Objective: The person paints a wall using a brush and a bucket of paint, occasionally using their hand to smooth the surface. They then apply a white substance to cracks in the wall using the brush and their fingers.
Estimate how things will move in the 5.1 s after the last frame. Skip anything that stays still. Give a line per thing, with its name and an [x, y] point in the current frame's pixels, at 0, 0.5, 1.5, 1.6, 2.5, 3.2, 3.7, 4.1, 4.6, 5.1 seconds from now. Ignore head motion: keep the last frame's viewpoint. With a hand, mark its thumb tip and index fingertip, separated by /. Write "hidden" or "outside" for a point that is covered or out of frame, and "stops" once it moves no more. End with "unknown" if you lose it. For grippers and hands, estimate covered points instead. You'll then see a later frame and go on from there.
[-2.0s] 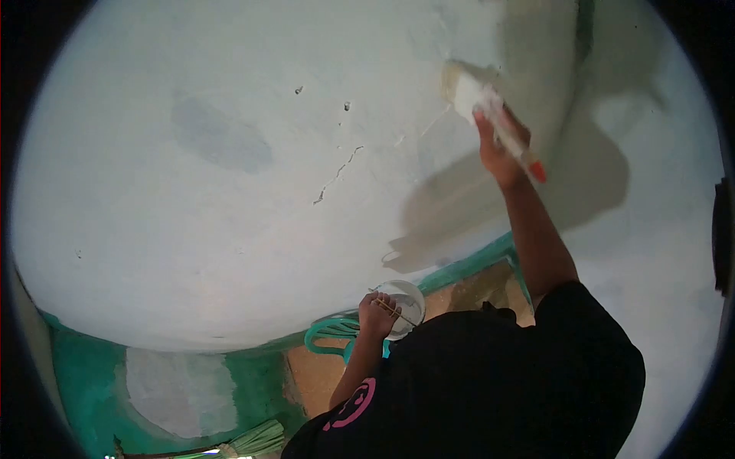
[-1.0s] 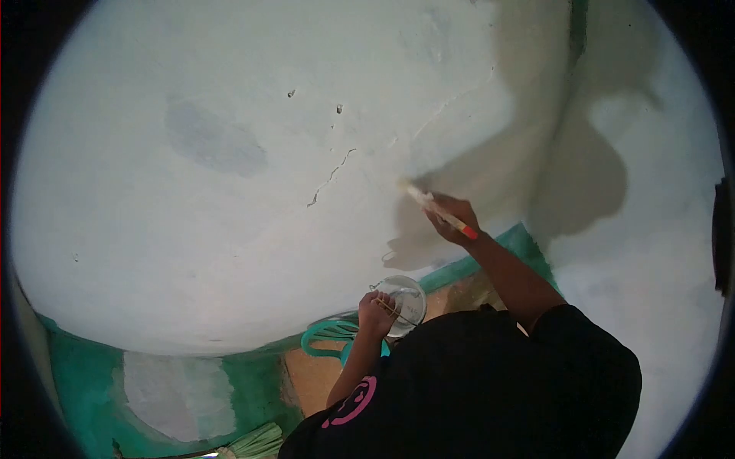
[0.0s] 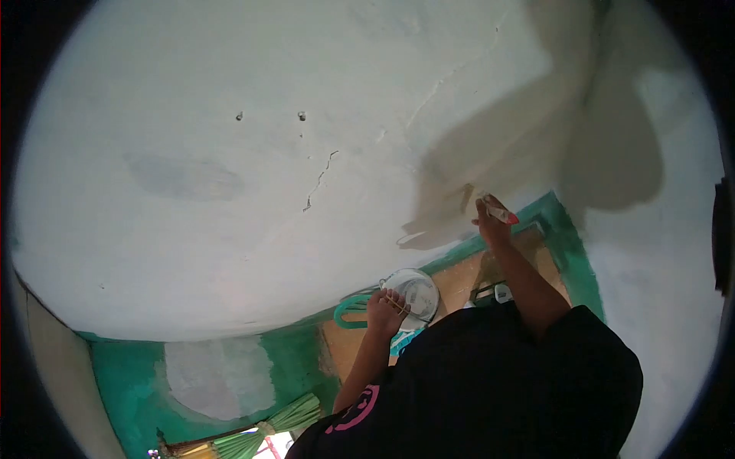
wide paintbrush with red-tipped handle: [489, 207] [449, 173] [497, 203] [498, 199] [496, 160] [515, 178] [528, 188] [488, 27] [470, 75] [449, 110]
small paint bucket with wire handle: [410, 297] [419, 288] [442, 284] [443, 283] [437, 284] [462, 278] [459, 282] [447, 288] [424, 294] [416, 291]
left hand: [384, 291]/[389, 294] [387, 286]/[395, 288] [408, 280]/[415, 283] [408, 279]/[418, 280] [410, 275]/[415, 277] [430, 261]/[443, 262] [439, 267]/[447, 266] [430, 266]/[436, 268] [406, 272]/[409, 278] [404, 274]/[407, 277]
right hand: [477, 198]/[479, 195] [441, 178]/[448, 167] [487, 197]/[487, 186] [488, 190]/[486, 188] [486, 155]/[486, 163] [507, 176]/[510, 172] [517, 174]/[512, 170] [464, 26]/[463, 19] [436, 58]/[446, 59] [432, 89]/[436, 84]

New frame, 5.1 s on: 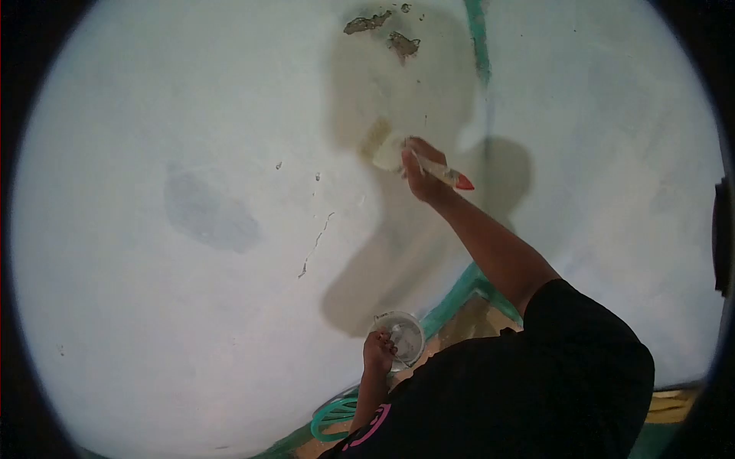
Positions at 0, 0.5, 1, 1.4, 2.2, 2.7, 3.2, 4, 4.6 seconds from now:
wide paintbrush with red-tipped handle: [411, 160] [428, 87] [430, 132] [429, 221] [461, 246] [465, 276] [447, 289] [456, 281] [485, 267]
small paint bucket with wire handle: [396, 340] [409, 331] [411, 328] [415, 323] [423, 293] [453, 273] [456, 271] [442, 279] [433, 290]
left hand: [380, 330]/[384, 331] [398, 316]/[399, 320] [394, 315]/[398, 317] [400, 307]/[401, 310] [404, 288]/[412, 288] [422, 270]/[438, 272] [438, 295]/[446, 283] [423, 306]/[428, 293] [409, 304]/[416, 292]
right hand: [404, 147]/[400, 148] [407, 90]/[407, 82] [414, 133]/[412, 126] [420, 218]/[420, 210] [451, 239]/[449, 243] [461, 275]/[464, 272] [451, 298]/[447, 287] [455, 282]/[452, 277] [500, 254]/[485, 257]

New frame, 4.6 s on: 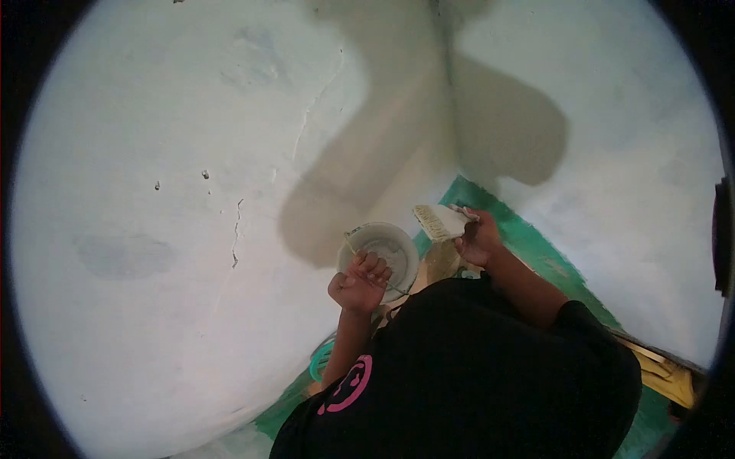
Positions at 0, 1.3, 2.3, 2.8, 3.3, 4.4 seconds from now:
wide paintbrush with red-tipped handle: [450, 221] [352, 197] [350, 212] [391, 211] [327, 198] [368, 219]
small paint bucket with wire handle: [379, 260] [361, 294] [365, 295] [357, 310] [362, 301] [356, 300]
left hand: [350, 281]/[359, 264] [328, 315]/[338, 299] stops
right hand: [470, 207]/[451, 208] [360, 207]/[353, 190] [355, 221]/[345, 209] [390, 207]/[384, 196] [338, 214]/[325, 181] [364, 223]/[358, 209]

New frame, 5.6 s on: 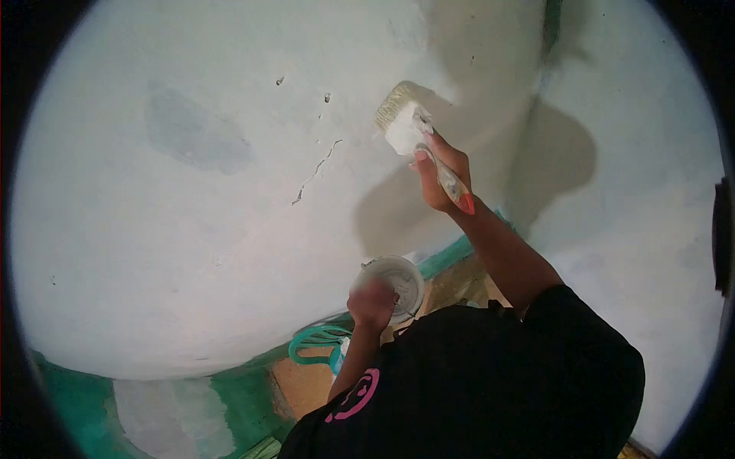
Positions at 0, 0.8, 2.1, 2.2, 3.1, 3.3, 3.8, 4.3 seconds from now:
wide paintbrush with red-tipped handle: [421, 141] [403, 155] [431, 162] [439, 195] [466, 138] [469, 130] [481, 114] [470, 134]
right hand: [419, 155]/[414, 135] [402, 171]/[397, 150] [431, 176]/[427, 157] [434, 198]/[434, 182] [464, 137]/[458, 127] [475, 144]/[470, 124] [482, 122]/[477, 108] [469, 140]/[467, 129]

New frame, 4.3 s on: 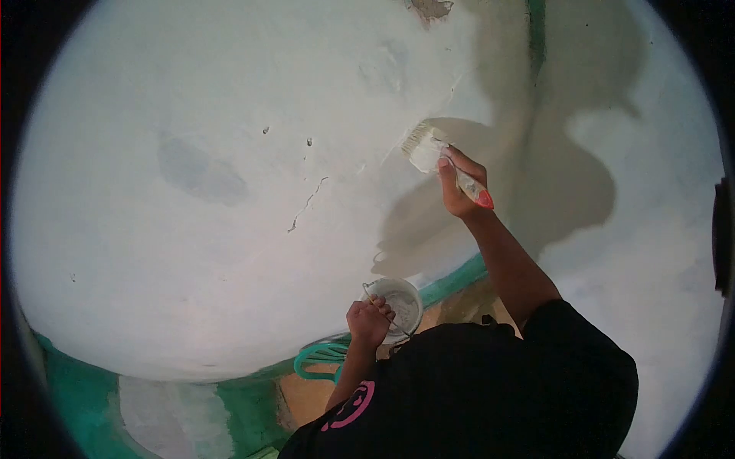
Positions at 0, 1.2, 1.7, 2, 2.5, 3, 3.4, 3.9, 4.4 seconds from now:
wide paintbrush with red-tipped handle: [443, 162] [458, 126] [426, 203] [442, 162] [444, 162] [440, 182] [443, 223] [436, 180] [424, 189]
small paint bucket with wire handle: [392, 310] [396, 310] [396, 311] [392, 315] [382, 320] [382, 316] [377, 318] stops
left hand: [364, 303]/[372, 299] [366, 300]/[375, 296] [366, 303]/[375, 298] [362, 311]/[371, 307] [355, 311]/[364, 307] stops
right hand: [442, 168]/[440, 157] [452, 142]/[455, 124] [429, 209]/[427, 199] [441, 170]/[443, 159] [435, 182]/[435, 169] [432, 198]/[431, 185] [437, 223]/[439, 214] [433, 190]/[434, 174] [424, 186]/[420, 176]

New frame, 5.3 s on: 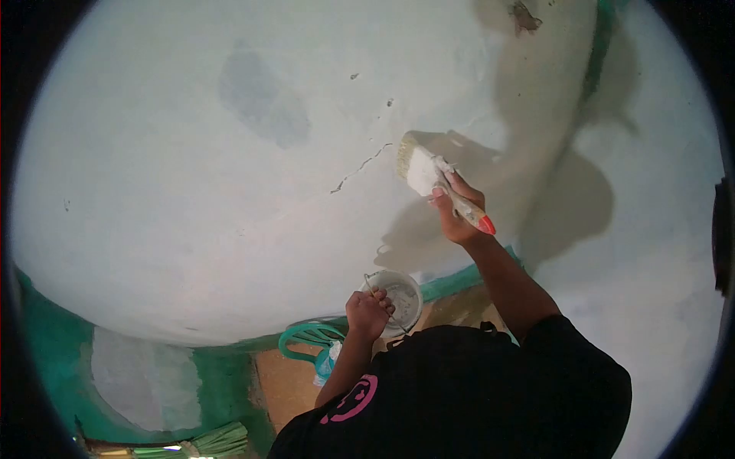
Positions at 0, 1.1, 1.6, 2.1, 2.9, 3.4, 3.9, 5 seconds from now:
wide paintbrush with red-tipped handle: [440, 184] [400, 217] [386, 217] [373, 227] [355, 207] [400, 206] [482, 206] [482, 188]
small paint bucket with wire handle: [390, 303] [362, 311] [355, 310] [353, 310] [357, 305] [367, 295] [389, 283] [425, 258]
left hand: [365, 294]/[375, 290] [341, 299]/[349, 296] [338, 300]/[345, 296] [335, 301]/[342, 297] [337, 299]/[345, 294] [350, 290]/[358, 285] [366, 280]/[376, 276] [401, 255]/[411, 250]
right hand: [435, 192]/[438, 169] [397, 217]/[397, 196] [385, 217]/[384, 199] [371, 233]/[366, 213] [354, 219]/[352, 205] [403, 213]/[399, 204] [485, 200]/[482, 200] [483, 199]/[483, 189]

